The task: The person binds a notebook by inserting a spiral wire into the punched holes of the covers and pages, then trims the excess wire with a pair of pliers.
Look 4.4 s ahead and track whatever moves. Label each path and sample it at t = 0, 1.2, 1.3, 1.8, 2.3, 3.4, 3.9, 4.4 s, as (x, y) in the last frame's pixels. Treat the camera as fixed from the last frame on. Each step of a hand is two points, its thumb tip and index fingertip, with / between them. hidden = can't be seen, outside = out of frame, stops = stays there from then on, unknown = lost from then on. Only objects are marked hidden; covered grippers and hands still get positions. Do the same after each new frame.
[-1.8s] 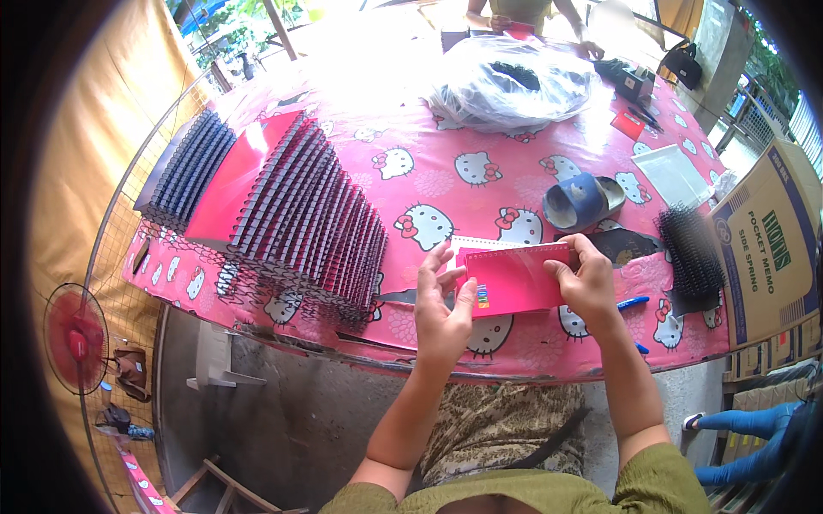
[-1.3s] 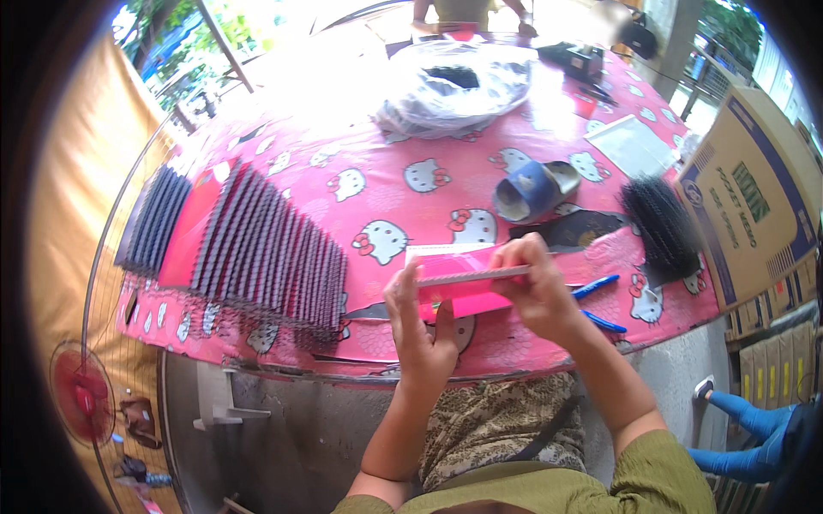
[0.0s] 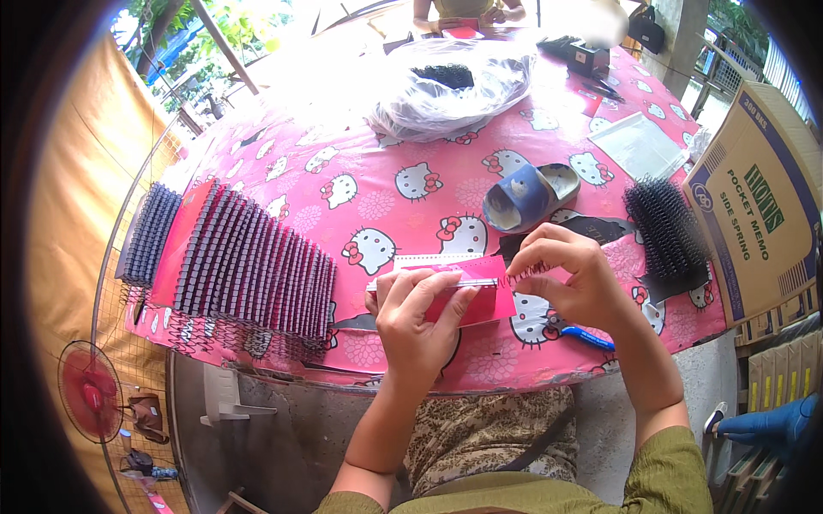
pink pocket notebook: (450, 299) (451, 304) (451, 305) (471, 295) (485, 287) (451, 287) (463, 289) (457, 297)
blue slide sandal: (530, 195) (530, 195) (523, 198) (606, 236) (538, 228) (550, 215) stops
blue-handled pliers: (576, 332) (576, 332) (576, 332) (576, 332) (576, 332) (576, 332) (529, 368) (479, 378)
black spiral wire: (540, 269) (517, 287) (520, 290) (523, 286) (530, 272) (470, 266) (489, 295) (481, 301)
left hand: (467, 288)/(454, 276) (468, 305)/(456, 286) (468, 306)/(453, 284) (483, 297)/(455, 281) (481, 288)/(449, 264) (439, 292)/(418, 279) (484, 332)/(465, 332) (451, 338)/(440, 341)
right hand: (516, 285)/(513, 268) (509, 262)/(505, 257) (552, 203)/(546, 193) (548, 247)/(529, 219) (526, 256)/(519, 230) (580, 227)/(596, 182) (537, 375)/(542, 338) (515, 375)/(502, 358)

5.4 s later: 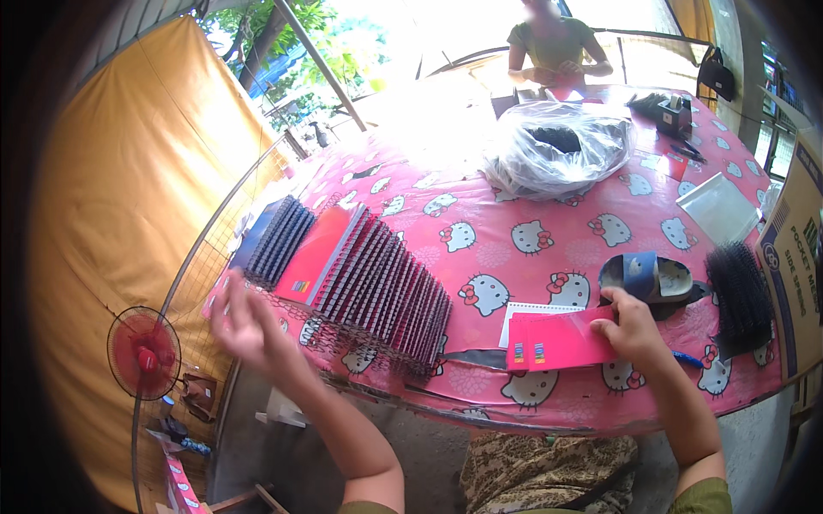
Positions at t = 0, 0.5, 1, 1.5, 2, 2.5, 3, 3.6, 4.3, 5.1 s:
pink pocket notebook: (570, 339) (562, 336) (567, 331) (568, 332) (562, 336) (560, 339) (560, 338) (558, 335) (558, 320) (518, 342)
blue slide sandal: (646, 278) (646, 278) (646, 278) (646, 278) (646, 278) (646, 278) (641, 270) (623, 279) (592, 258) (627, 266)
black spiral wire: hidden hidden hidden (631, 307) (625, 320) (619, 324) (640, 330) (623, 329) (577, 305) (540, 320)
left hand: (247, 291)/(230, 294) (547, 322)/(554, 317) (579, 329)/(572, 310) (580, 326)/(576, 316) (574, 327)/(574, 316) (578, 332)/(574, 318) (584, 333)/(570, 308) (587, 330)/(570, 312) (540, 306)/(526, 281) (540, 331)/(524, 319)
right hand: (594, 323)/(603, 296) (589, 343)/(598, 316) (703, 260)/(706, 257) (620, 315)/(618, 301) (602, 327)/(606, 307) (597, 327)/(607, 322) (661, 297)/(667, 263) (634, 302)/(635, 275) (612, 280)/(600, 251) (668, 316)/(683, 270)

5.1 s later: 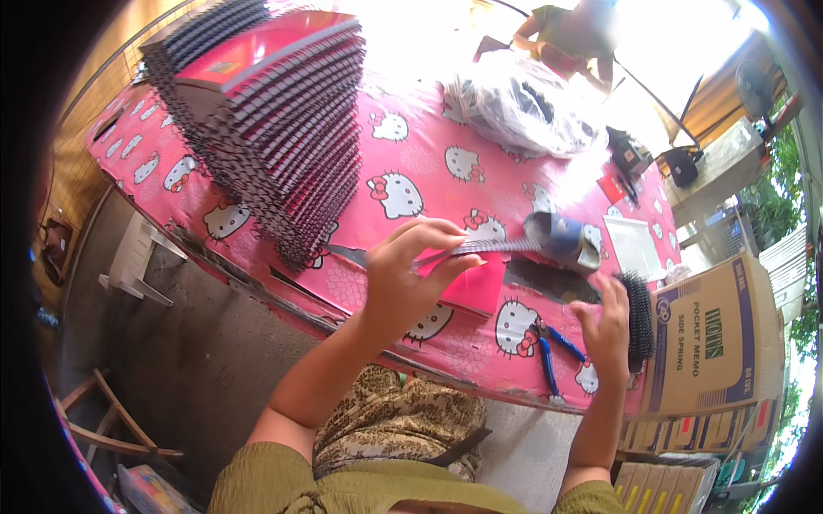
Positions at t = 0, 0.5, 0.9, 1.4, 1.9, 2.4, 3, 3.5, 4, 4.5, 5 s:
pink pocket notebook: (457, 261) (445, 292) (449, 285) (451, 283) (439, 15) (266, 48) (265, 47) (265, 40) stops
pink pocket notebook: (468, 285) (468, 285) (468, 285) (468, 285) (468, 285) (468, 285) (468, 285) (468, 285) (466, 252) (476, 261) (481, 270)
blue-handled pliers: (550, 348) (487, 372) (480, 366) (542, 343) (542, 356) stops
black spiral wire: (489, 247) (478, 298) (481, 293) (490, 295) (432, 61) (296, 91) (286, 79) (293, 52) stops
left hand: (471, 260)/(463, 238) (451, 333)/(457, 322) (450, 336)/(456, 326) (465, 340)/(469, 325) (127, 61)/(193, 27) (190, 34)/(215, 59) (165, 42)/(212, 64) unknown
right hand: (572, 306)/(601, 274) (484, 386)/(497, 351) (477, 383)/(483, 351) (533, 358)/(555, 324) outside (322, 11)/(349, 15) outside/(347, 15) (478, 221)/(504, 207) (491, 251)/(515, 244) (536, 273)/(555, 250) (611, 267)/(617, 254)

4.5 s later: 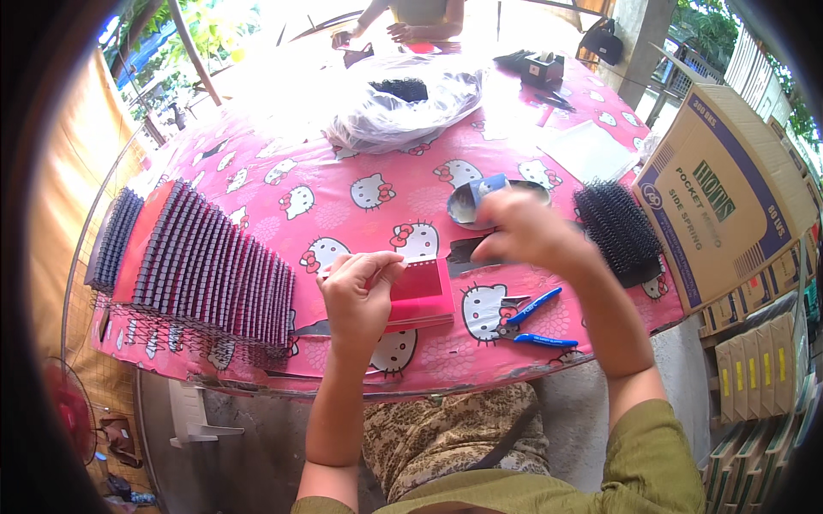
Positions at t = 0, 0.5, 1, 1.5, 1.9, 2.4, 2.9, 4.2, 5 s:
blue slide sandal: (496, 200) (496, 200) (496, 200) (496, 200) (496, 200) (496, 200) (549, 188) (455, 215) (455, 215)
black spiral wire: hidden hidden (484, 248) (474, 261) (463, 261) (465, 264) (480, 264) (466, 253) (460, 253)
left hand: (400, 266)/(400, 261) (414, 265)/(407, 257) (428, 275)/(414, 263) (432, 277)/(415, 254) (432, 277)/(415, 257) (431, 281)/(419, 261) (437, 275)/(403, 260) (433, 272)/(395, 257) (432, 269)/(395, 259)
right hand: (481, 251)/(487, 219) (564, 195)/(562, 178) (467, 264)/(462, 247) (453, 274)/(453, 255) (440, 273)/(446, 255) (471, 240)/(464, 231) (516, 218)/(504, 193) (477, 271)/(473, 243) (463, 262)/(464, 244)

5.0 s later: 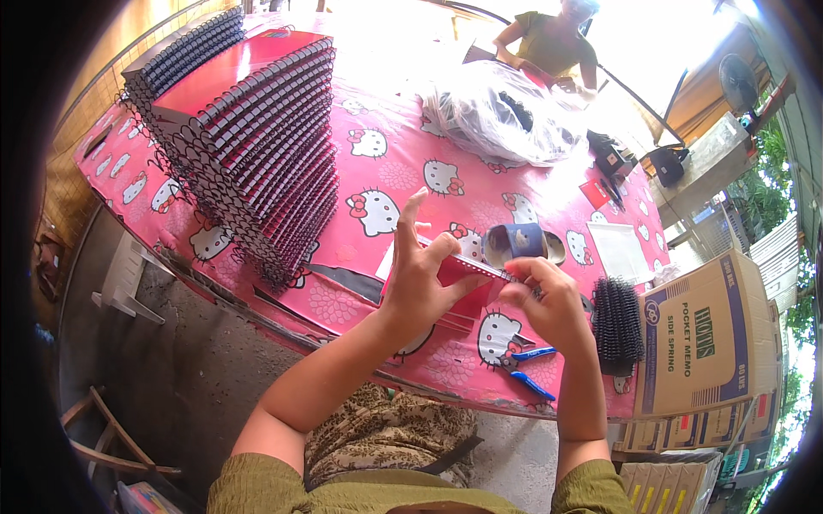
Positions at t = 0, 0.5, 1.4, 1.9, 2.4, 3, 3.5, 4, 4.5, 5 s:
pink pocket notebook: (465, 274) (463, 273) (474, 276) (481, 272) (488, 273) (490, 270) (474, 269) (485, 275) (457, 260) (452, 290)
blue slide sandal: (525, 245) (525, 245) (550, 259) (518, 236) (545, 232) (532, 232) stops
blue-handled pliers: (525, 369) (525, 369) (525, 369) (525, 369) (525, 369) (525, 369) (525, 369) (525, 369) (521, 366) (494, 366)
black spiral wire: (508, 278) (501, 272) (502, 274) (501, 266) (494, 261) (501, 258) (489, 256) (489, 255) (479, 245) (465, 305)
left hand: (478, 278)/(453, 252) (483, 279)/(456, 254) (480, 277)/(453, 230) (462, 261)/(456, 238) (451, 259)/(463, 229) (450, 259)/(459, 236) (443, 260)/(453, 239) (452, 254)/(461, 233) (454, 256)/(449, 240) (451, 338)/(449, 326)
right hand: (507, 287)/(515, 272) (498, 273)/(507, 271) (541, 274)/(543, 249) (526, 258)/(531, 233) (529, 265)/(523, 230) (539, 227)/(566, 199) (468, 288)/(500, 235) (464, 283)/(477, 256) (510, 382)/(527, 337) (478, 382)/(501, 350)

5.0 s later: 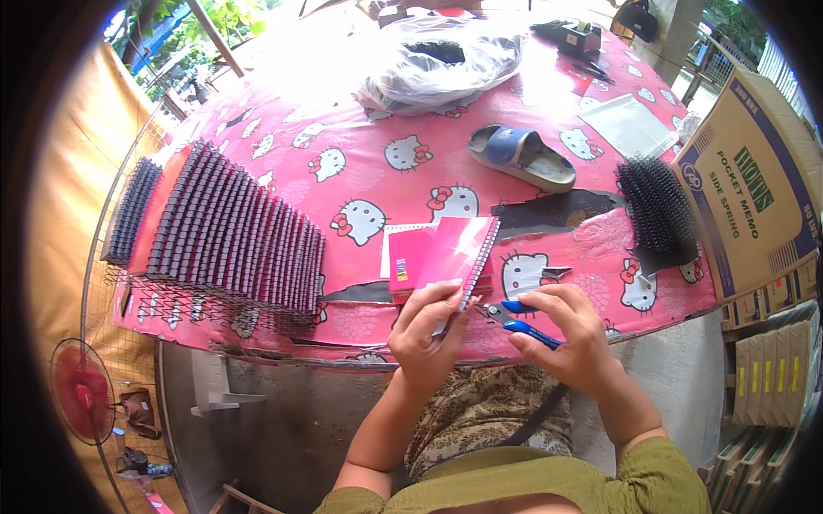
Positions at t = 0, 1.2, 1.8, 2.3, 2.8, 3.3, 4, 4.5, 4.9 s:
pink pocket notebook: (457, 257) (156, 211) stops
pink pocket notebook: (418, 263) (418, 263) (436, 256) (435, 264) (461, 253) (453, 249) (453, 247) (449, 247) (444, 250)
blue-handled pliers: (517, 320) (558, 279) (587, 276) stops
black spiral wire: (480, 263) (179, 211) stops
black spiral wire: hidden hidden hidden hidden hidden hidden (521, 233) (511, 228) (504, 232)
left hand: (471, 305)/(460, 296) (112, 243)/(117, 263) (98, 361)/(73, 348) (413, 267)/(380, 223) (456, 236)/(452, 224) (465, 241)/(462, 224) (473, 240)/(460, 226) (471, 243)/(444, 203) (470, 245)/(447, 206)
right hand: (514, 340)/(525, 297) (556, 291)/(572, 259) (473, 238)/(474, 214) (457, 256)/(468, 231) (591, 168)/(608, 158) (603, 165)/(606, 158) (503, 231)/(498, 222) (494, 239)/(503, 215) (487, 238)/(496, 221)

